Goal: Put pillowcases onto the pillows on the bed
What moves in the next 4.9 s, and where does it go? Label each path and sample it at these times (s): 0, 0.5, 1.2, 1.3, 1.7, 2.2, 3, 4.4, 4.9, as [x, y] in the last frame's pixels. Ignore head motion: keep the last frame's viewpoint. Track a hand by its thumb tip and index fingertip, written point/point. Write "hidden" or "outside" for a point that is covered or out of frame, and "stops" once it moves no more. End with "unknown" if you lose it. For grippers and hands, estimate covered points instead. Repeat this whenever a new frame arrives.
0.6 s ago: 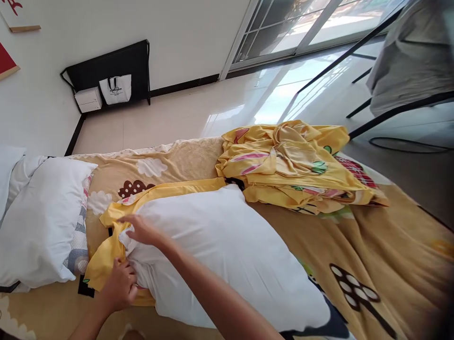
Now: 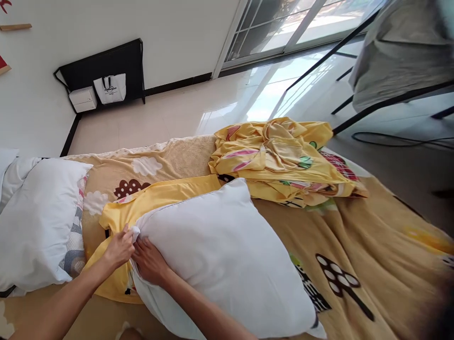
white pillow: [223, 260] [220, 253] [219, 271] [220, 273] [225, 280] [223, 278] [230, 280] [209, 246] [211, 256]
yellow pillowcase: [119, 227] [122, 220] [139, 216] [142, 217] [142, 220] [142, 220] [139, 235] [113, 243] [113, 254]
left hand: [131, 246]/[131, 247] [124, 237]/[127, 232] [125, 237]/[124, 235] [124, 236]/[125, 234] [121, 233]/[121, 237] [127, 239]/[129, 237] [150, 251]/[154, 244] [124, 280]/[124, 287] [146, 278]/[148, 283]

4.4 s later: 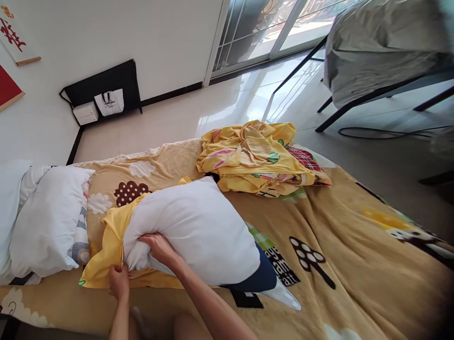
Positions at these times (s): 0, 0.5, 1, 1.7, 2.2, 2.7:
white pillow: [193, 231] [195, 240] [196, 249] [205, 269] [215, 273] [204, 272]
yellow pillowcase: [115, 236] [114, 242] [116, 246] [123, 230] [138, 248] [128, 240]
left hand: [125, 266]/[125, 272] [141, 259]/[144, 265] [152, 285]/[151, 292] [134, 239]/[136, 230] [175, 259]/[181, 254] [155, 249]/[156, 252]

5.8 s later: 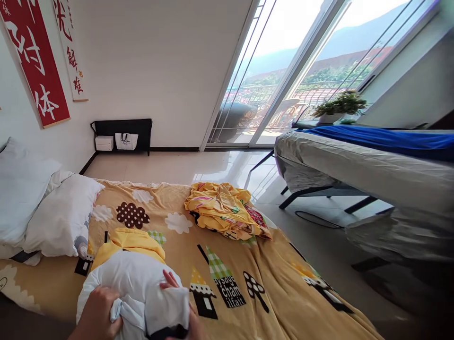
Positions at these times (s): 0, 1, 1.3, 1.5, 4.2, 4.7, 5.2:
white pillow: [131, 293] [129, 301] [125, 294] [126, 294] [136, 296] [134, 303] [121, 293]
yellow pillowcase: [131, 242] [131, 242] [131, 242] [131, 242] [127, 241] [124, 241] [124, 235]
left hand: [114, 317]/[117, 312] [118, 296]/[120, 296] [121, 289]/[116, 294] [117, 287]/[115, 289] [114, 279]/[121, 276] [109, 275]/[113, 278] [119, 244]/[120, 242]

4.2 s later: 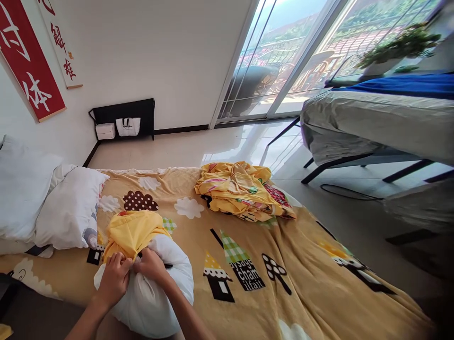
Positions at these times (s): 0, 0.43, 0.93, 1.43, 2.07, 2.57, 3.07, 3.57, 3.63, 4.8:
white pillow: [148, 286] [146, 294] [132, 284] [136, 272] [150, 268] [146, 254] [151, 250] [146, 250] [141, 255] [141, 252]
yellow pillowcase: [133, 232] [130, 233] [129, 227] [135, 224] [136, 229] [132, 216] [129, 220] [125, 218] [124, 221] [141, 245]
left hand: [124, 271]/[130, 268] [118, 267]/[122, 270] [126, 235]/[127, 233] [128, 247]/[130, 247] [131, 258]/[138, 253] [113, 243]/[118, 240] [114, 249]/[120, 253] [109, 244]/[112, 251] [104, 244]/[107, 250] [146, 287]/[156, 290]
right hand: [135, 262]/[137, 257] [169, 302]/[174, 276] [145, 271]/[138, 262] unknown

